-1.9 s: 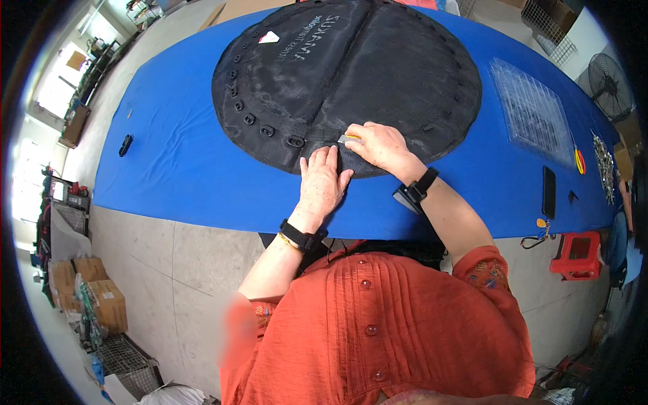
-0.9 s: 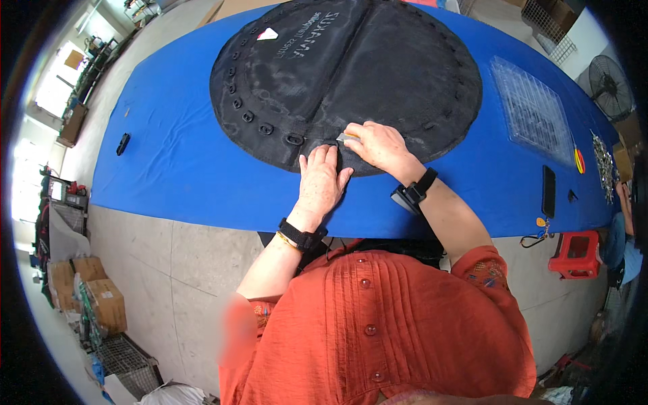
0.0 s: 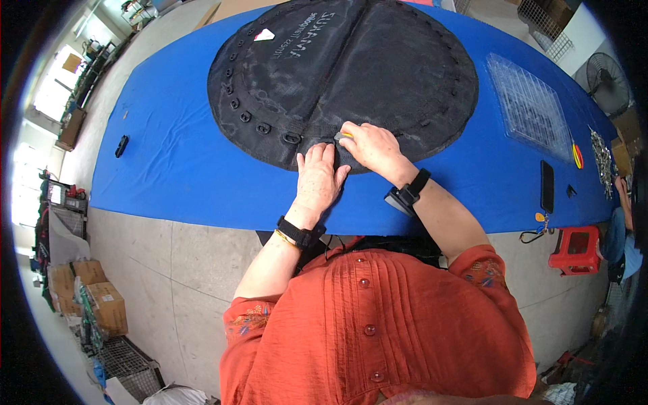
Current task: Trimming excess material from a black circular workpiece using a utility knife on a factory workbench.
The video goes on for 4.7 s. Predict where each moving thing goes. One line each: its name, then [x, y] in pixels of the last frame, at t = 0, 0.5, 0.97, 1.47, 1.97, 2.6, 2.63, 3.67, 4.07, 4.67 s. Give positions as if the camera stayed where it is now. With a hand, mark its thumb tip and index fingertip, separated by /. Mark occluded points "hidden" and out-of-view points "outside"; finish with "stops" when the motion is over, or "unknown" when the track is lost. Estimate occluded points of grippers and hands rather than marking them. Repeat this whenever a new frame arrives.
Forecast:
yellow utility knife: [353, 138] [342, 140] [344, 140] [346, 140] [348, 139] [349, 139] [349, 139] [351, 139] [350, 140] [383, 144]
right hand: [343, 141]/[346, 132] [338, 143]/[343, 135] [334, 143]/[341, 138] [334, 144]/[341, 139] [345, 141]/[350, 133] [345, 143]/[351, 135] [345, 143]/[351, 135] [348, 142]/[354, 136] [346, 143]/[351, 136] [377, 124]/[379, 101]

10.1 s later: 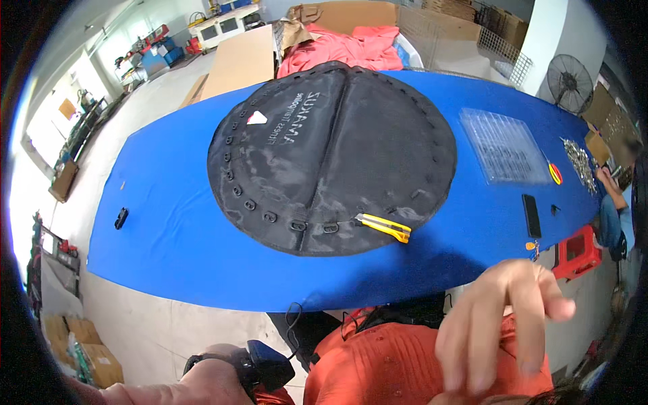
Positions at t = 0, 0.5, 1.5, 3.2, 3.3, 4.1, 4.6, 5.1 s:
right hand: [571, 303]/[516, 379] outside [401, 235]/[397, 224] [402, 254]/[404, 229] [403, 254]/[405, 230] [407, 253]/[406, 227] stops

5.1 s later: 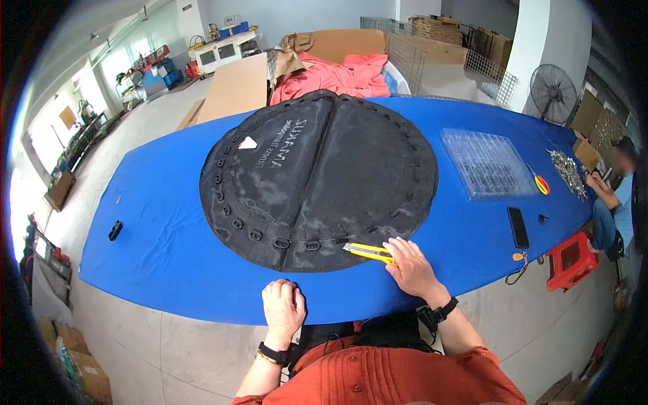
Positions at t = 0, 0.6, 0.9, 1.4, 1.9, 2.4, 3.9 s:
left hand: [297, 291]/[293, 286] [302, 290]/[298, 285] [303, 287]/[299, 284] [299, 286]/[294, 283] [291, 286]/[289, 283] [286, 289]/[284, 285] [314, 295]/[306, 278]

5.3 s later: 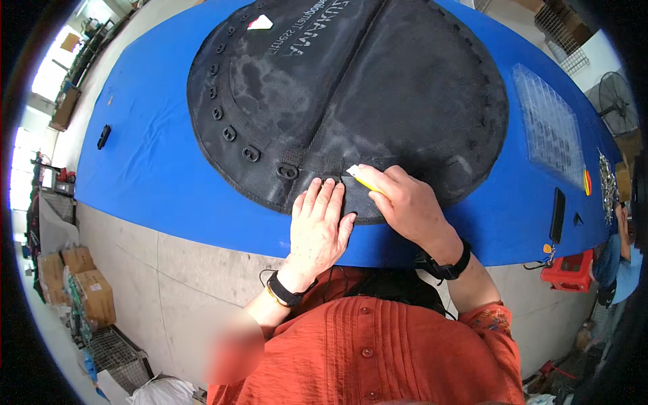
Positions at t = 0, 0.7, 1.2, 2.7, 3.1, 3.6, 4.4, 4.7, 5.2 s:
yellow utility knife: [375, 183] [368, 186] [365, 186] [365, 178] [365, 178] [363, 176] [364, 165] stops
left hand: [350, 215]/[340, 184] [348, 213]/[338, 180] [347, 212]/[338, 180] [346, 204]/[336, 173] stops
right hand: [375, 193]/[364, 167] [367, 195]/[358, 172] [364, 195]/[355, 172] [364, 187]/[353, 168] [363, 186]/[353, 166] [360, 184]/[350, 165] [365, 175]/[358, 159] stops

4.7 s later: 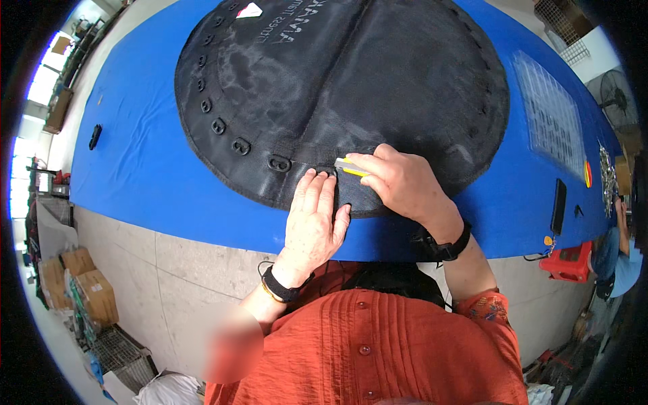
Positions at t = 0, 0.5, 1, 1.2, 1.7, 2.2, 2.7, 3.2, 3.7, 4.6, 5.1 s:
yellow utility knife: [362, 169] [363, 170] [361, 172] [360, 169] [356, 162] [356, 162] [359, 161] [354, 160] [349, 156] [359, 142] [358, 144]
right hand: [365, 180]/[355, 161] [364, 178]/[357, 165] [364, 178]/[356, 158] [363, 176]/[353, 159] [359, 168]/[347, 155] [361, 165]/[347, 155] [364, 166]/[347, 154] [361, 161]/[345, 153] [349, 159]/[347, 153] [340, 156]/[340, 148] [338, 158]/[340, 150]

